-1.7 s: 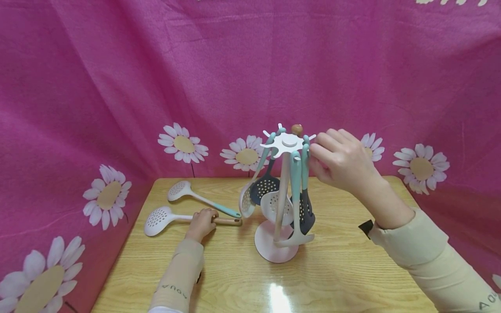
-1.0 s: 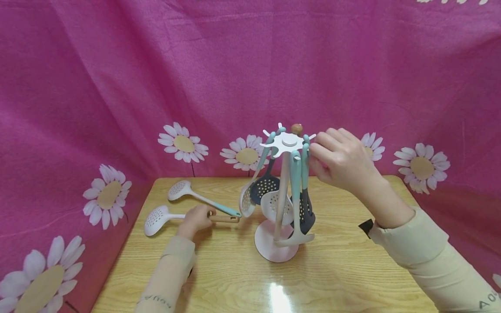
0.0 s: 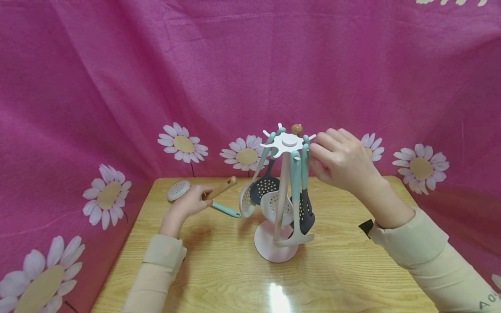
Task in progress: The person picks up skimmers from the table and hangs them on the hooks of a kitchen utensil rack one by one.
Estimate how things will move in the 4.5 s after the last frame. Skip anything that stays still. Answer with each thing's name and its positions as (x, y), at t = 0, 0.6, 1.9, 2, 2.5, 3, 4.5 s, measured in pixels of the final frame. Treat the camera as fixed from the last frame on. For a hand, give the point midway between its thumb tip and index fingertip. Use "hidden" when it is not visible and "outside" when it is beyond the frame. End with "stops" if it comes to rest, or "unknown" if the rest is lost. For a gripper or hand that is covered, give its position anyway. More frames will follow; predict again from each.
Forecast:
white skimmer with wooden handle: (197, 201) (207, 192) (235, 183) (237, 183) (247, 184) (252, 185) (254, 187)
left hand: (220, 197) (228, 185) (253, 172) (255, 173) (261, 175) (265, 176) (268, 176)

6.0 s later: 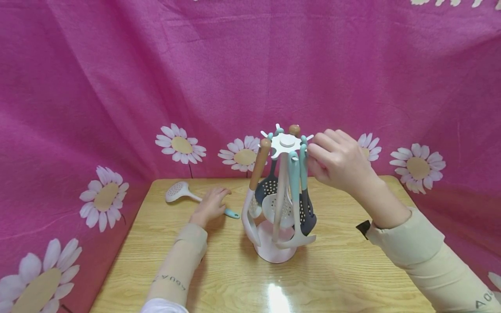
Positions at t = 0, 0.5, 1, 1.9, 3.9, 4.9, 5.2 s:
gray skimmer with teal handle: (200, 200) (200, 200) (201, 200) (200, 202) (201, 190) (216, 196) (225, 201)
left hand: (232, 196) (235, 205) (234, 211) (231, 211) (227, 179) (234, 175) (239, 177)

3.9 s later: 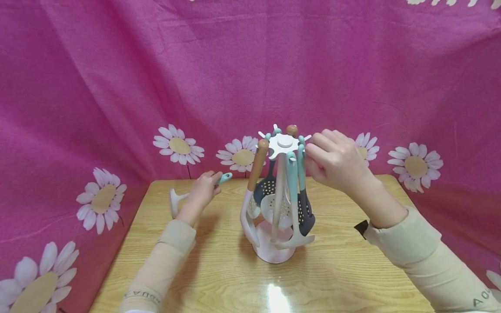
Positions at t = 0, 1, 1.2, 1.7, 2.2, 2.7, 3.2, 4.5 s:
gray skimmer with teal handle: (199, 191) (214, 197) (222, 202) (238, 207) (251, 208) (256, 207) (260, 206) (265, 206)
left hand: (225, 179) (232, 176) (237, 178) (251, 180) (265, 180) (269, 179) (272, 178) (275, 176)

